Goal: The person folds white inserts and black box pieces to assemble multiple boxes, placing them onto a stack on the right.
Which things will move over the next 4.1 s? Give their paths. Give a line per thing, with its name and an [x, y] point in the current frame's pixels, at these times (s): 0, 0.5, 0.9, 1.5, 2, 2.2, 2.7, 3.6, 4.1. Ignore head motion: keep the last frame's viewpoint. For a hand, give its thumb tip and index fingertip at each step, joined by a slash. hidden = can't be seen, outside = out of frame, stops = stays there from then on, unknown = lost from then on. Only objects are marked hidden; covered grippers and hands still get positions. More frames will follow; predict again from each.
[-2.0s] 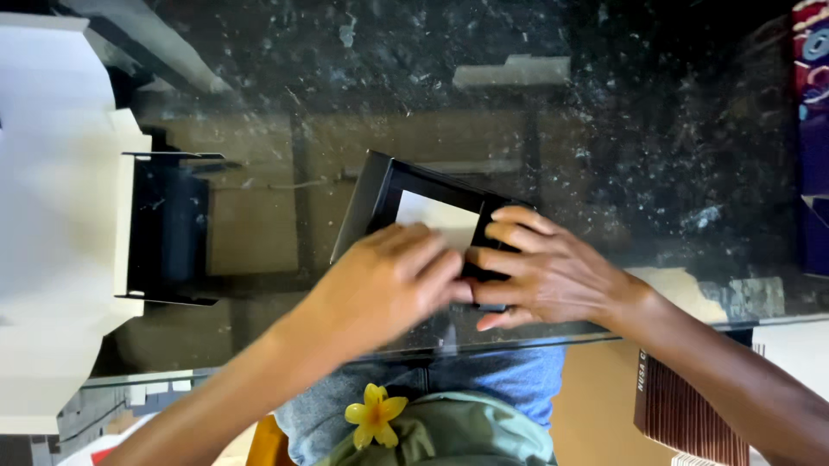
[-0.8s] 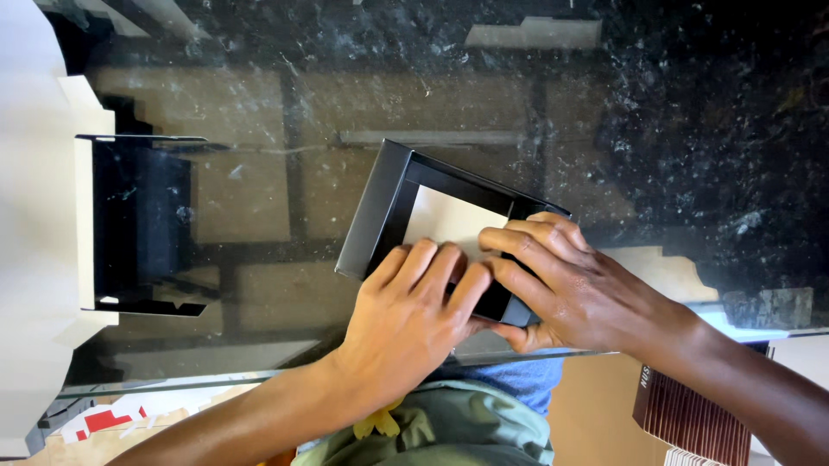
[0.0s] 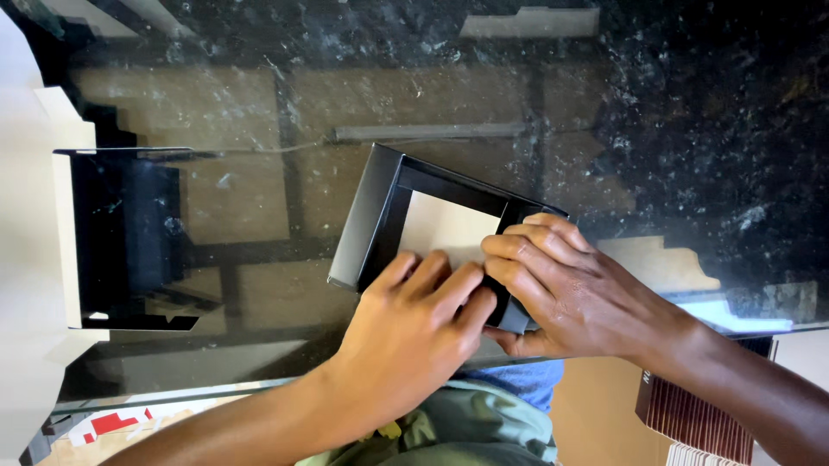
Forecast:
black cardboard box tray with white bottom: [444, 239] [449, 239] [450, 237] [457, 242] [455, 251] [460, 261] [448, 257] [445, 255] [456, 258]
left hand: [475, 302]/[464, 307] [478, 301]/[502, 280] [450, 311]/[465, 274] [406, 283]/[397, 272] [428, 340]/[397, 311] [436, 314]/[409, 311] [429, 321]/[402, 298] [428, 340]/[402, 323] [432, 341]/[404, 318]
right hand: [487, 323]/[491, 267] [499, 322]/[492, 276] [493, 328]/[488, 264] [513, 311]/[473, 284] [513, 328]/[490, 281] [512, 306]/[521, 210] [518, 263]/[490, 200] [517, 255]/[512, 170] [534, 303]/[548, 175]

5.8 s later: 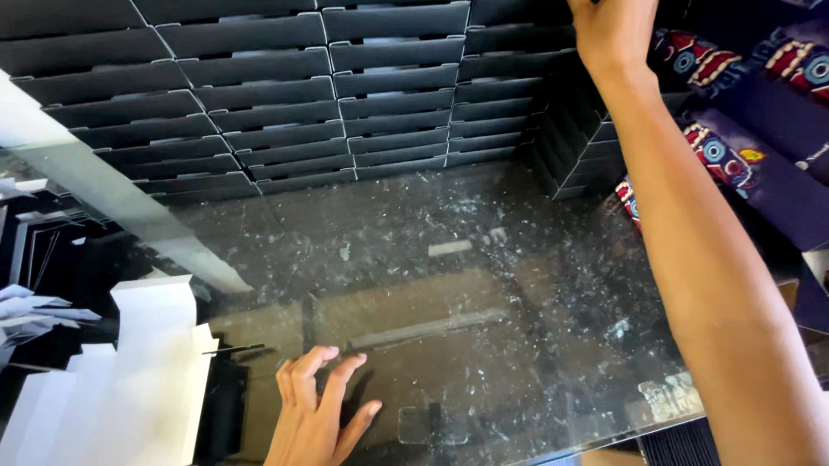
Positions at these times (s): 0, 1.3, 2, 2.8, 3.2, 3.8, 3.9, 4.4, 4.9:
black and white foldable box blank with long flaps: [153, 404] [97, 456] [396, 437] [392, 428] [394, 423] stops
left hand: [373, 401]/[359, 359] [201, 440]/[174, 441] outside [378, 448]/[363, 369] [379, 446]/[368, 369] [367, 372]/[378, 369] [363, 374]/[377, 371] [375, 375]/[386, 374] [376, 377]/[387, 377]

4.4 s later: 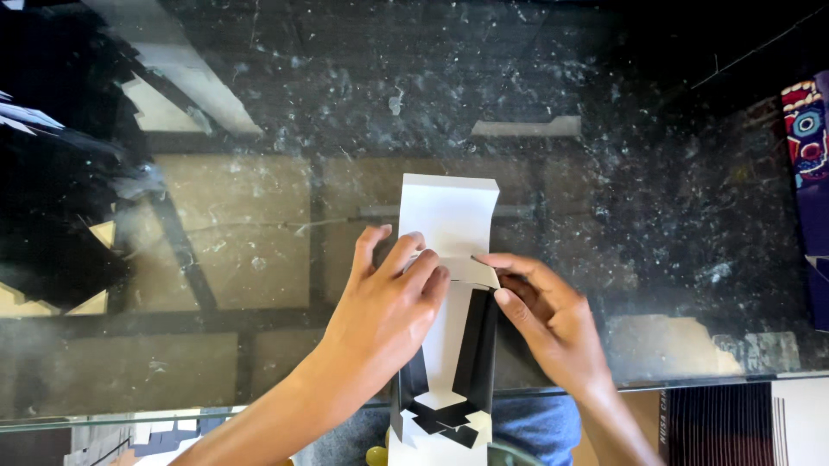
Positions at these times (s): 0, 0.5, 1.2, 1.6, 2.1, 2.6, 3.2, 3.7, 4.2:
black and white foldable box blank with long flaps: [444, 337] [440, 342] [448, 343] [446, 337] [446, 341] [455, 350] [469, 363] stops
left hand: [415, 277]/[428, 279] [415, 280]/[429, 283] [431, 292]/[432, 281] [422, 300]/[415, 283] [412, 290]/[409, 242] [415, 294]/[417, 287] [411, 325]/[431, 310] [431, 315]/[469, 293] [429, 321]/[467, 299]
right hand: [500, 292]/[487, 259] [493, 286]/[476, 271] [476, 294]/[461, 284] [474, 289]/[458, 282] [473, 289]/[456, 286] [486, 286]/[487, 277] [514, 305]/[506, 282] [512, 309]/[507, 278] [498, 318]/[505, 279]

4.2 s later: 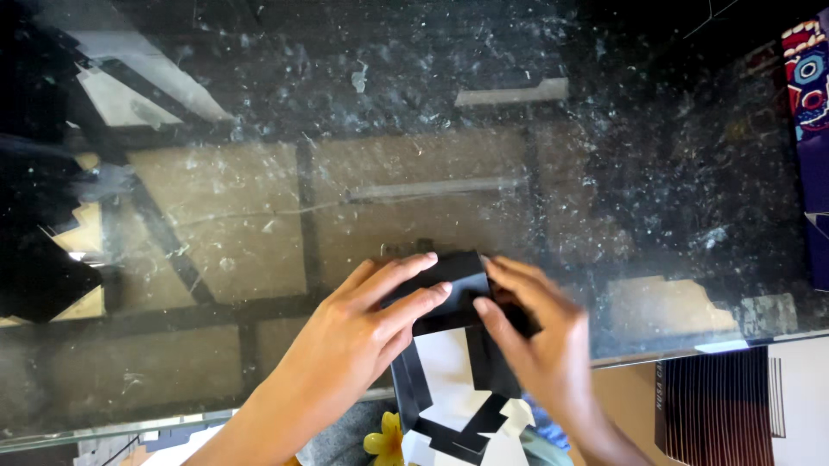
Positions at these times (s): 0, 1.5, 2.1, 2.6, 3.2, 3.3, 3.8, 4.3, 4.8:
left hand: [407, 315]/[444, 290] [390, 292]/[422, 268] [408, 302]/[420, 263] [428, 291]/[422, 264] [403, 315]/[425, 280] [407, 311]/[431, 282] [406, 304]/[426, 283] [410, 311]/[411, 276] [418, 304]/[430, 257]
right hand: [481, 306]/[486, 264] [466, 288]/[448, 263] [466, 290]/[445, 262] [450, 298]/[449, 275] [478, 308]/[464, 278] [491, 309]/[466, 277] [483, 303]/[451, 274] [465, 315]/[422, 258] [443, 309]/[442, 267]

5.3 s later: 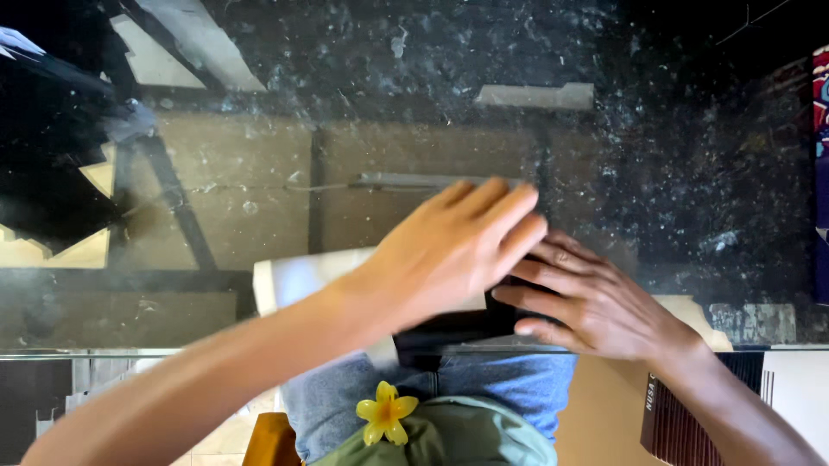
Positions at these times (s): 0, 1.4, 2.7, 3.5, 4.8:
black and white foldable box blank with long flaps: [453, 300] [454, 240] [491, 233] [484, 233] [484, 233]
left hand: [497, 237]/[516, 227] [465, 312]/[478, 307] [494, 339]/[473, 321] [473, 321]/[478, 305] [420, 177]/[449, 187]
right hand: [518, 332]/[494, 290] [501, 323]/[481, 272] [486, 333]/[497, 294] [473, 334]/[486, 286] [510, 164]/[509, 148]

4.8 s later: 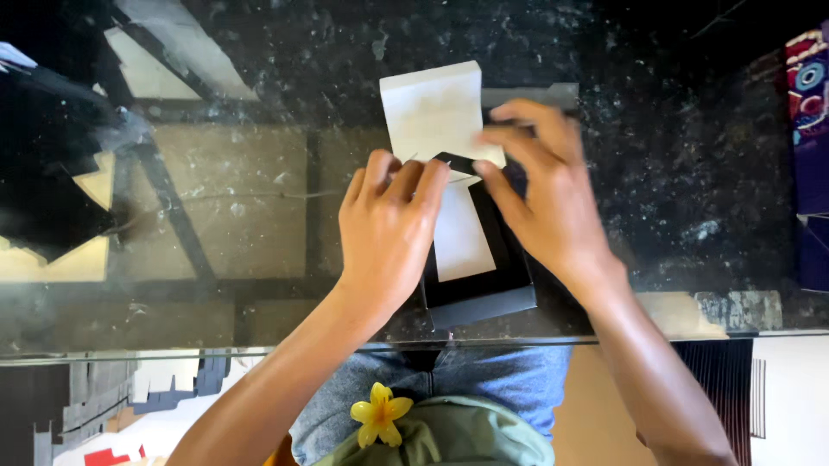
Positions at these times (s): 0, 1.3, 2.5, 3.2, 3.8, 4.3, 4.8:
black and white foldable box blank with long flaps: [464, 233] [462, 233] [451, 248] [450, 250] stops
left hand: [401, 180]/[428, 189] [392, 184]/[416, 196] [477, 363]/[448, 295] [466, 353]/[451, 290] [458, 355]/[453, 288] [460, 347]/[445, 291] [470, 322]/[435, 316]
right hand: [486, 165]/[485, 149] [438, 349]/[457, 293] [478, 340]/[478, 306] [488, 346]/[485, 306] [489, 347]/[485, 304] [490, 334]/[475, 299] [484, 341]/[480, 300]

